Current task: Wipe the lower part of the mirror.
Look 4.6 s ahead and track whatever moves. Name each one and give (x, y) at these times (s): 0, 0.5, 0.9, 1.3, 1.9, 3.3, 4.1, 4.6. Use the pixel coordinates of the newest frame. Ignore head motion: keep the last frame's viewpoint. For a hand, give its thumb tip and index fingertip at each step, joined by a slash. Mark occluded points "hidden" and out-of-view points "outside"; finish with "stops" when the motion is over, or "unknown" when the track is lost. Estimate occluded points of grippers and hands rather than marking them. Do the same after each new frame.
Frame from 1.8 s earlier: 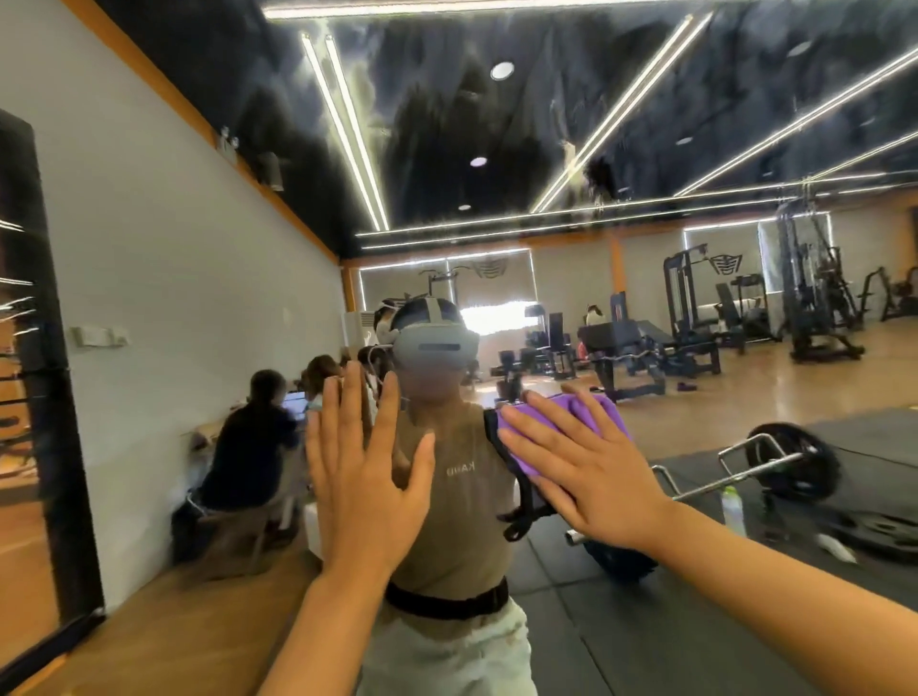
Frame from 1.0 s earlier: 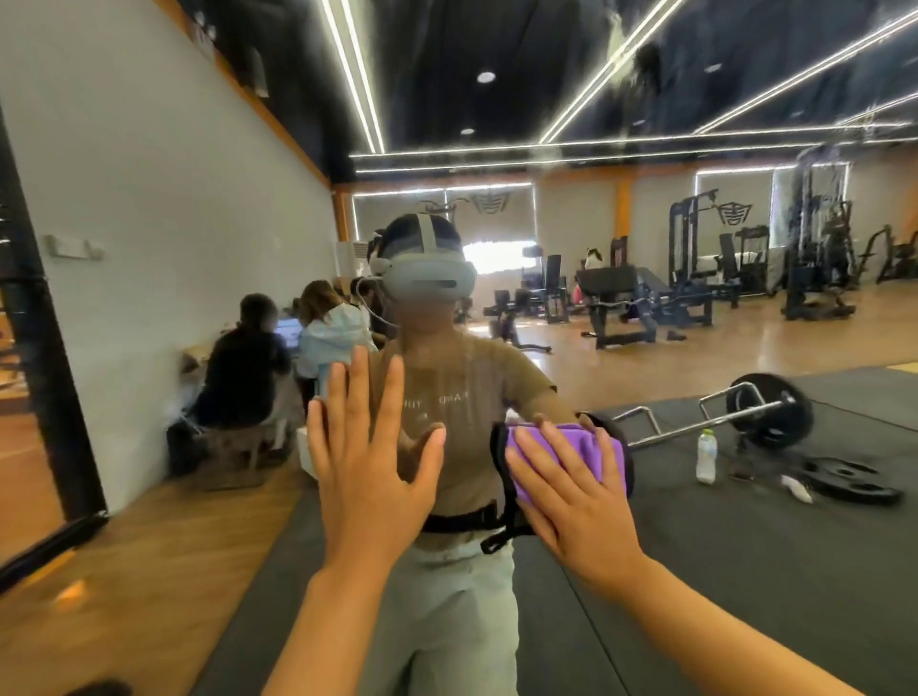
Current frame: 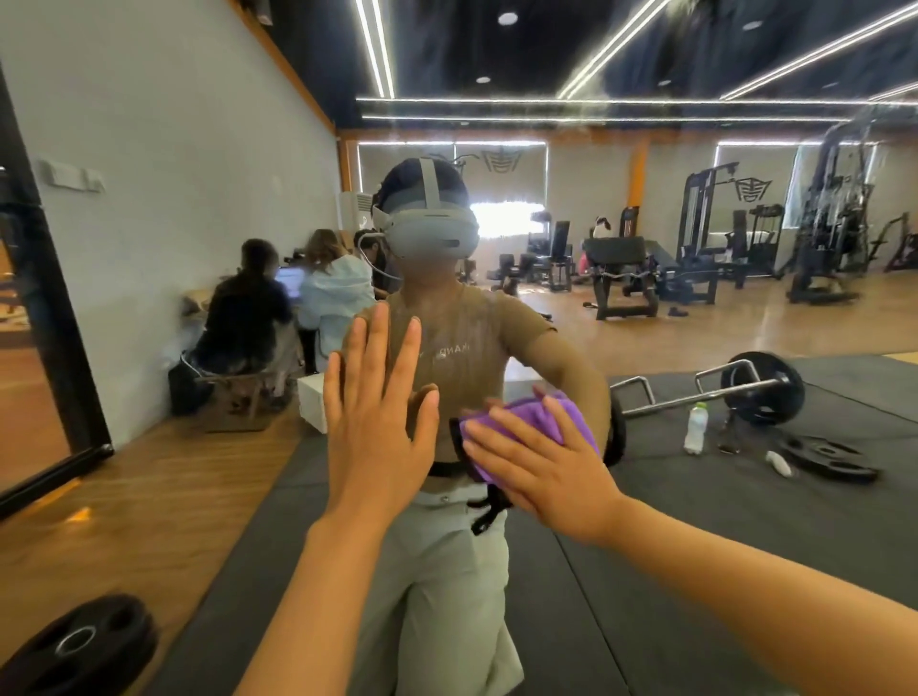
purple cleaning cloth with black trim: (525, 442) (560, 178) (471, 451) (492, 238) (440, 487) (395, 337) (349, 233) (335, 407)
left hand: (429, 384)/(405, 313) (406, 401)/(390, 333) (367, 406)/(340, 348) (364, 414)/(338, 350) (307, 433)/(260, 376) (258, 458)/(182, 399) (207, 474)/(140, 413) (202, 486)/(132, 415)
right hand: (496, 470)/(467, 433) (518, 190)/(516, 123) (444, 487)/(407, 447) (468, 255)/(442, 201) (431, 526)/(381, 497) (353, 355)/(339, 290) (297, 260)/(293, 193) (322, 442)/(267, 420)

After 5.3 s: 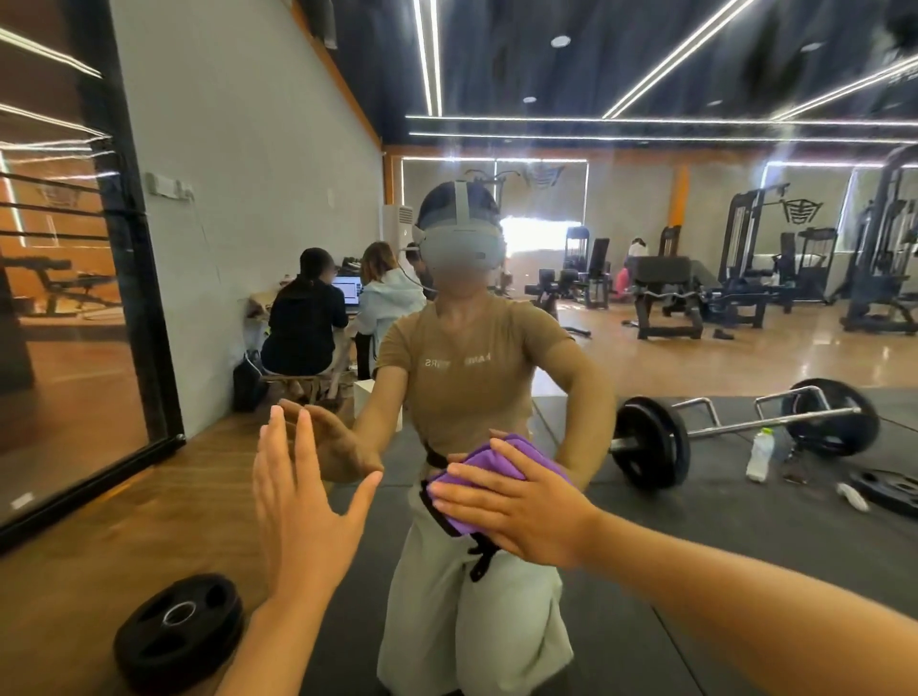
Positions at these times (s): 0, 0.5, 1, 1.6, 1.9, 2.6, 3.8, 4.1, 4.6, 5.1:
purple cleaning cloth with black trim: (495, 484) (483, 276) (428, 372) (409, 489) (405, 361) (348, 476) (243, 211) (204, 334) (198, 332) (186, 469)
left hand: (377, 474)/(295, 409) (361, 473)/(265, 409) (337, 497)/(266, 415) (318, 487)/(257, 421) (308, 486)/(254, 419) (267, 512)/(228, 426) (186, 478)/(108, 413) (146, 487)/(94, 425) (127, 487)/(82, 426) (108, 509)/(53, 444)
right hand: (481, 523)/(438, 490) (439, 301)/(434, 240) (407, 403)/(364, 369) (389, 526)/(348, 483) (384, 399)/(343, 360) (333, 518)/(288, 484) (189, 239)/(177, 170) (161, 373)/(126, 309) (159, 363)/(125, 306) (157, 515)/(105, 466)

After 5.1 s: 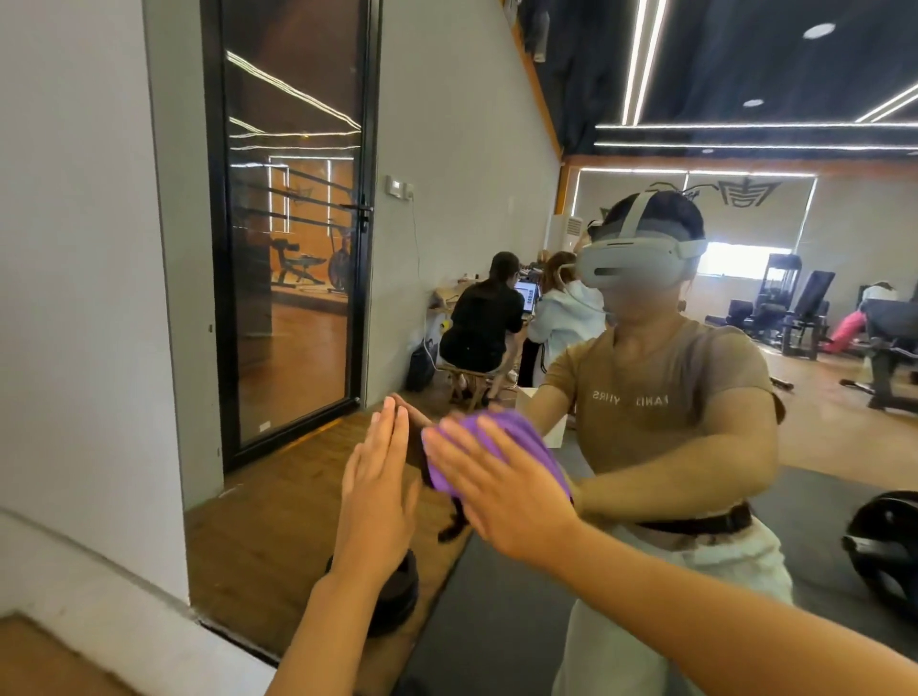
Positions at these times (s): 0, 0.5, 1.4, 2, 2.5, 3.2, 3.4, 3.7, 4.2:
purple cleaning cloth with black trim: (492, 458) (530, 318) (535, 376) (552, 512) (600, 632) (775, 493) (727, 642) (849, 482) outside
left hand: (421, 476)/(399, 406) (419, 468)/(399, 405) (437, 467)/(399, 404) (467, 510)/(413, 431) (517, 537)/(475, 474) (616, 565)/(567, 492) (641, 587)/(589, 510) (673, 600)/(604, 523) (723, 631)/(656, 548)
right hand: (459, 495)/(433, 437) (489, 338)/(485, 276) (495, 403)/(483, 342) (531, 527)/(499, 481) (605, 664)/(555, 615) (726, 506)/(727, 453) (720, 674)/(680, 614) (803, 496)/(785, 435) outside/(781, 675)

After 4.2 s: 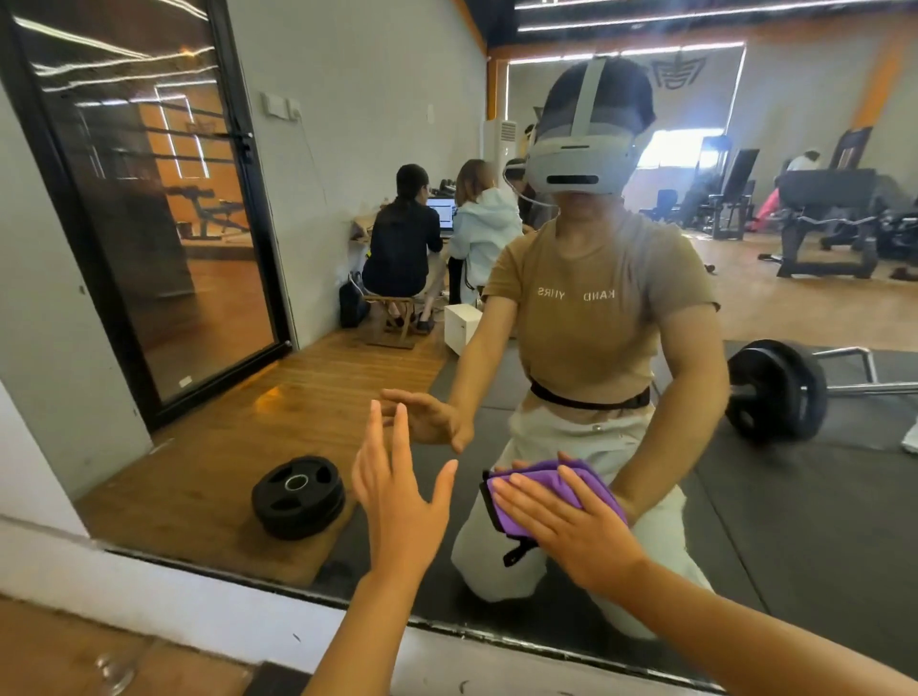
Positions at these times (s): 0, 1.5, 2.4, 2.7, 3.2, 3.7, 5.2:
purple cleaning cloth with black trim: (552, 499) (884, 417) (913, 445) (812, 609) (887, 498) (759, 684) (780, 521)
left hand: (457, 455)/(401, 403) (675, 498)/(626, 427) (678, 553)/(641, 494) (691, 565)/(651, 501) (672, 571)/(645, 504) (647, 604)/(631, 537) (618, 602)/(601, 543)
right hand: (556, 529)/(505, 478) (815, 429)/(850, 375) (852, 450)/(898, 397) (773, 627)/(775, 577) (819, 502)/(862, 454) outside/(719, 655) (737, 522)/(756, 487)

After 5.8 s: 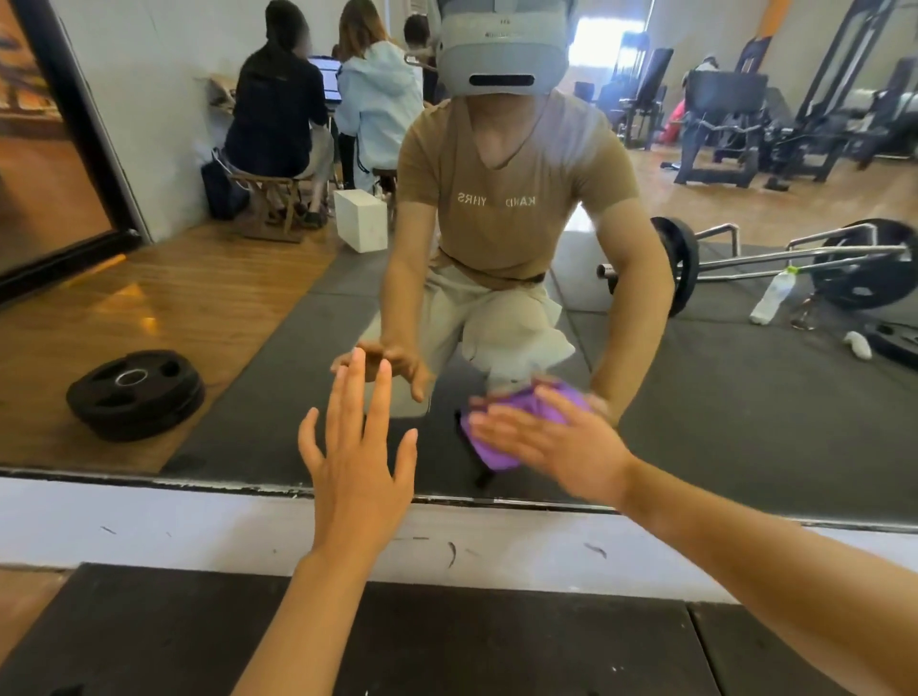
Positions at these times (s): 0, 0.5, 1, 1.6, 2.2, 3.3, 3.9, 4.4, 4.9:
purple cleaning cloth with black trim: (525, 425) (475, 434) (475, 328) (436, 480) (446, 257) (388, 331) (321, 468) (270, 337) (264, 414)
left hand: (406, 431)/(377, 363) (355, 427)/(312, 370) (341, 442)/(304, 378) (336, 455)/(302, 376) (309, 452)/(267, 352) (251, 427)/(180, 355) (183, 440)/(105, 370) (170, 436)/(101, 375) (153, 441)/(92, 377)
right hand: (521, 437)/(466, 439) (469, 457)/(427, 419) (465, 347)/(434, 292) (468, 501)/(392, 467) (421, 279)/(413, 218) (366, 349)/(372, 295) (334, 479)/(273, 453) (267, 365)/(233, 309) (272, 423)/(215, 383)

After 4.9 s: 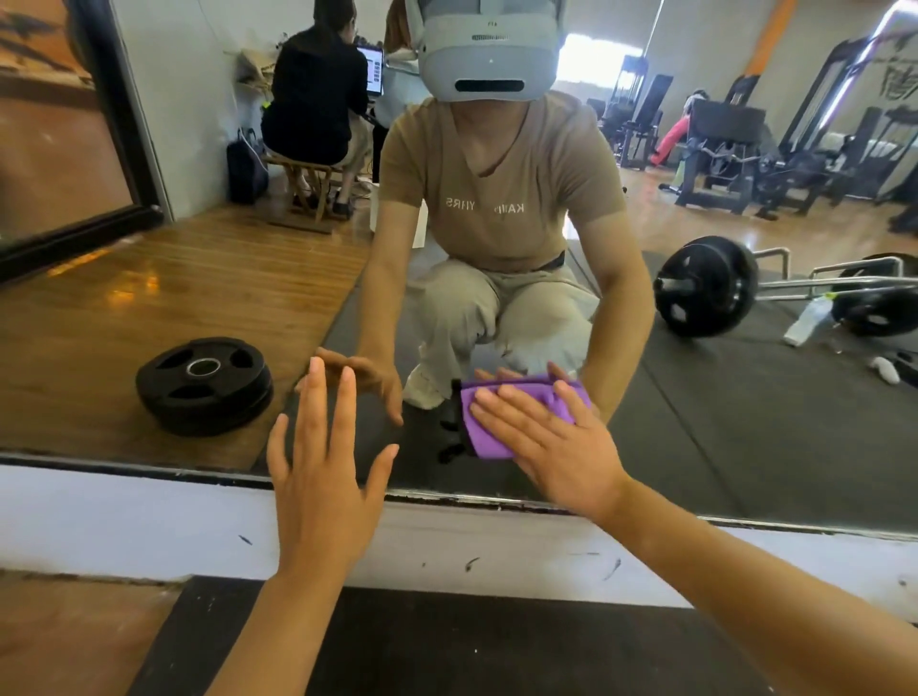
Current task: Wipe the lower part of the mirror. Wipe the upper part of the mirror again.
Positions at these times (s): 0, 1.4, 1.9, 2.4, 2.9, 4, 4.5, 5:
purple cleaning cloth with black trim: (524, 419) (383, 415) (389, 309) (330, 438) (331, 348) (527, 267) hidden hidden
left hand: (389, 443)/(342, 370) (275, 453)/(251, 385) (256, 462)/(231, 393) (249, 457)/(232, 394) (254, 452)/(234, 394) (442, 184)/(376, 160) unknown
right hand: (511, 429)/(484, 383) (384, 440)/(336, 399) (379, 333)/(349, 274) (325, 464)/(272, 428) (306, 367)/(287, 314) (574, 344)/(501, 238) unknown

